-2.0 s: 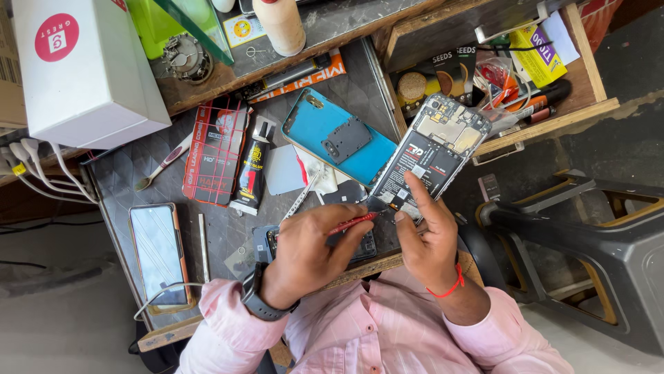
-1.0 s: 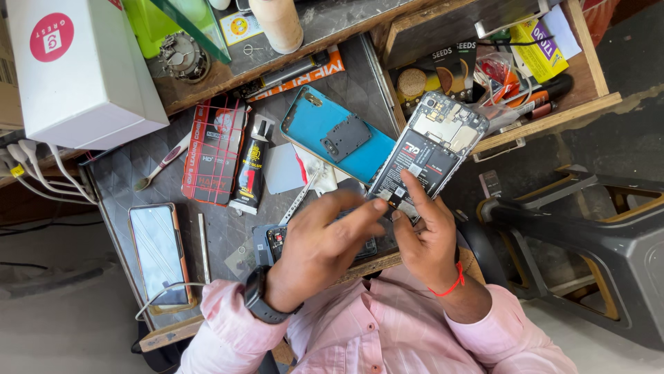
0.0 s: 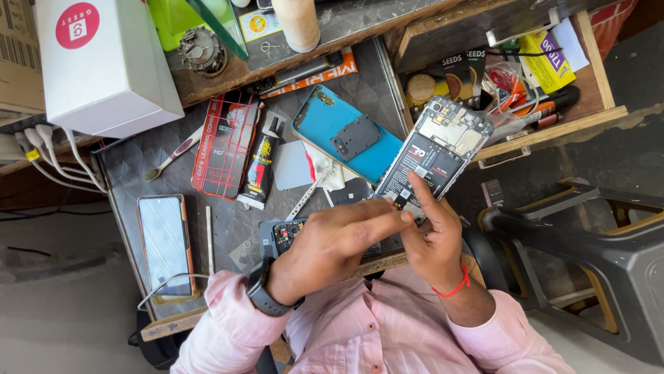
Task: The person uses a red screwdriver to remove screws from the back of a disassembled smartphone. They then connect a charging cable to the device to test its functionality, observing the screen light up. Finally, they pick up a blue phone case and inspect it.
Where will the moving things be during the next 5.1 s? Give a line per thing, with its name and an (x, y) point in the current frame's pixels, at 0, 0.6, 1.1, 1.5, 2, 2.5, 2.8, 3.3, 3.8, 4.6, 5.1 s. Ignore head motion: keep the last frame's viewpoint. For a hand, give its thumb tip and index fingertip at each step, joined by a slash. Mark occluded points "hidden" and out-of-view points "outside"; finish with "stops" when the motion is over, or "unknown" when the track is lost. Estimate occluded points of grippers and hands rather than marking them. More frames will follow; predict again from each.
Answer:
red screwdriver: (345, 189) (309, 166) (319, 139) (316, 147) (334, 186) (340, 189) (333, 187) (334, 180) (308, 221) (355, 227) (327, 198)
opened smartphone with exposed battery: (433, 160) (453, 158) (452, 161) (475, 166) (495, 167) (489, 167) (472, 167) (471, 173) (393, 209) (383, 220) (378, 233)
small black cover plate: (356, 137) (356, 137) (332, 126) (333, 130) (347, 153) (347, 152) (352, 159) (346, 159) (346, 172) (386, 185) (380, 203)
left hand: (381, 238)/(405, 216) (322, 172)/(314, 154) (330, 144)/(317, 136) (318, 145)/(317, 131) (325, 180)/(331, 178) (336, 181)/(345, 168) (334, 182)/(340, 150) (326, 177)/(337, 157) (331, 186)/(317, 175) (365, 216)/(375, 195) (357, 200)/(358, 181)
right hand: (406, 214)/(412, 174) (420, 210)/(431, 174) (419, 211)/(431, 176) (436, 214)/(454, 172) (453, 218)/(473, 177) (451, 218)/(490, 175) (443, 222)/(520, 169) (444, 225)/(475, 168) (400, 225)/(399, 182) (416, 205)/(386, 178) (411, 206)/(374, 200)

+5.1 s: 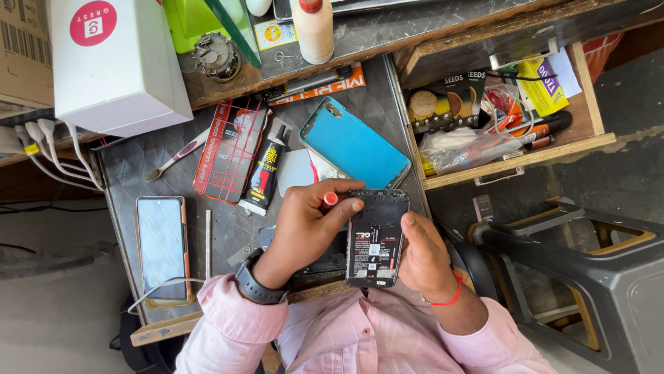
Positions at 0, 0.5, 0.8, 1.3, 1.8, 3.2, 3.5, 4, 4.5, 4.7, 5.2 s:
red screwdriver: (329, 201) (328, 200) (338, 204) (190, 239) (161, 259) (305, 265) (306, 268) (307, 269) (307, 264) (310, 261) (317, 251)
opened smartphone with exposed battery: (377, 238) (381, 247) (386, 247) (388, 243) (378, 243) (371, 251) stops
small black cover plate: (380, 208) (384, 213) (390, 209) (390, 199) (378, 198) (370, 220) (369, 220) (368, 221) (366, 220) (365, 219) (369, 210)
left hand: (359, 204)/(360, 185) (359, 213)/(369, 199) (363, 225)/(373, 193) (189, 220)/(234, 201) (178, 253)/(141, 252) (318, 267)/(290, 262) (321, 268)/(291, 266) (327, 268)/(293, 262) (325, 264)/(297, 259) (323, 262)/(297, 251) (321, 256)/(297, 263)
right hand: (410, 213)/(373, 206) (408, 219)/(378, 215) (405, 224)/(416, 180) (400, 218)/(390, 200) (384, 228)/(376, 216) (360, 254)/(358, 246) (360, 253)/(357, 247) (361, 254)/(357, 247) (361, 255)/(360, 246) (357, 262)/(357, 243) (357, 248)/(355, 229)

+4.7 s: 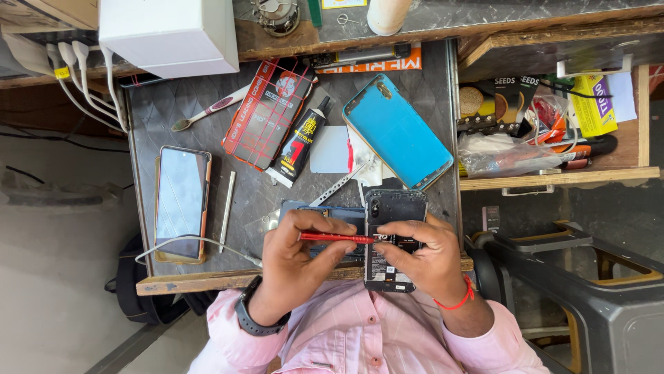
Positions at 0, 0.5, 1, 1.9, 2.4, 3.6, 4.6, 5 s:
red screwdriver: (337, 238) (353, 230) (363, 226) hidden hidden hidden (299, 6) (292, 15)
small black cover plate: (396, 206) (403, 198) (402, 198) (401, 197) (403, 196) stops
left hand: (350, 242)/(327, 226) (354, 235)/(333, 238) (370, 248)/(370, 229) (371, 256)/(401, 233) (378, 251)/(403, 226) (361, 232)/(379, 193) (293, 18)/outside (272, 20)/outside
right hand: (379, 247)/(383, 229) (381, 234)/(385, 214) (381, 233)/(385, 210) (388, 234)/(390, 204) stops

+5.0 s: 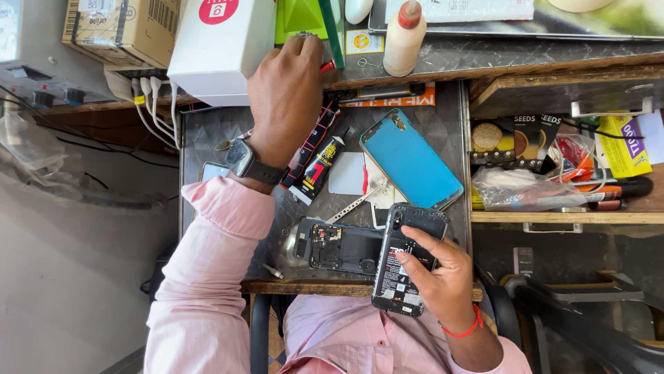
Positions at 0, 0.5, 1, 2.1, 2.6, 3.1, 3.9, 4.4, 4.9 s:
red screwdriver: (327, 68) (332, 63) (331, 66) (200, 261) (235, 246) (228, 243) (284, 127) (321, 26) (318, 12)
left hand: (311, 71)/(312, 56) (320, 66)/(317, 62) (324, 65)/(312, 61) (205, 247)/(223, 246) (253, 242)/(219, 231) (246, 239)/(208, 231) (279, 128)/(278, 115) (314, 41)/(299, 29) (311, 39)/(313, 19)

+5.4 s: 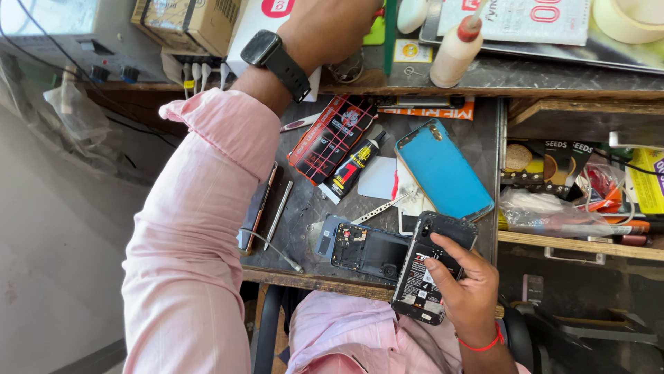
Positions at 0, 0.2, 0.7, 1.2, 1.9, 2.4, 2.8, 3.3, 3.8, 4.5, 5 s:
red screwdriver: (378, 12) (354, 78) (304, 219) (273, 228) (293, 240) (293, 236) (276, 243) (264, 241) (264, 242) (369, 256) (373, 265)
opened smartphone with exposed battery: (434, 268) (433, 268) (434, 273) (439, 269) (438, 265) (440, 265) (442, 265) (442, 267) (441, 270) (433, 284) (436, 286)
small black cover plate: (447, 231) (447, 231) (449, 237) (457, 235) (457, 233) (458, 234) (459, 234) (459, 235) (458, 239) (438, 255) (444, 255)
left hand: (361, 20)/(369, 13) (348, 60)/(352, 52) (293, 224)/(296, 219) (271, 229)/(275, 217) (289, 241)/(294, 225) (289, 238)/(293, 219) (281, 230)/(279, 219) (273, 240)/(256, 232) (272, 239)/(248, 231) (370, 260)/(355, 235) (375, 269)/(358, 252)
right hand: (427, 261)/(433, 236) (429, 262)/(437, 237) (430, 268)/(437, 248) (438, 266)/(446, 248) (437, 263)/(448, 244) (438, 265)/(448, 247) (439, 266)/(448, 249) (439, 266)/(446, 250) (436, 268)/(444, 257) (420, 290)/(424, 275) (428, 288)/(432, 281)

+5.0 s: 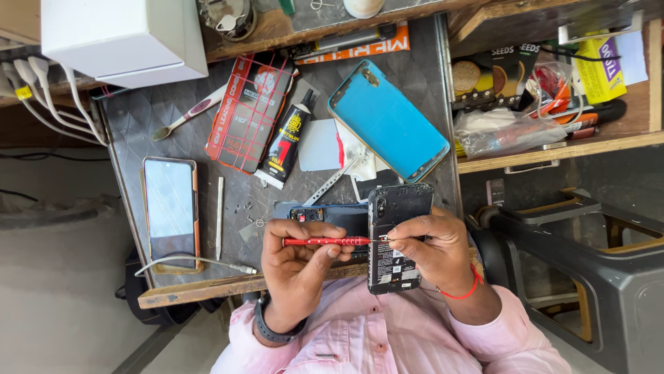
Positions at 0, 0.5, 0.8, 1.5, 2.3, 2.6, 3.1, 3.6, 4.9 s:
red screwdriver: (327, 241) (337, 242) (339, 242) (340, 239) (339, 244) (357, 250) (407, 227) (429, 226) (440, 228)
opened smartphone with exposed battery: (399, 239) (404, 237) (402, 237) (402, 235) (402, 233) (397, 229) (394, 223) (399, 223) (398, 219)
small black cover plate: (400, 203) (409, 198) (409, 197) (406, 196) (407, 196) (399, 191) (394, 191) (397, 189) (395, 183)
left hand: (330, 245)/(305, 234) (335, 248)/(315, 242) (337, 248)/(316, 244) (338, 246)/(317, 239) (343, 249)/(316, 244) (366, 253)/(332, 249) (410, 229)/(391, 231) (417, 235)/(424, 231) (438, 262)/(494, 251)
right hand: (391, 243)/(394, 235) (399, 238)/(400, 231) (398, 234)/(402, 228) (393, 236)/(397, 230) (390, 237)/(395, 225) (389, 229)/(434, 156) (386, 226)/(421, 153) (389, 223)/(426, 150) (392, 224)/(422, 154)

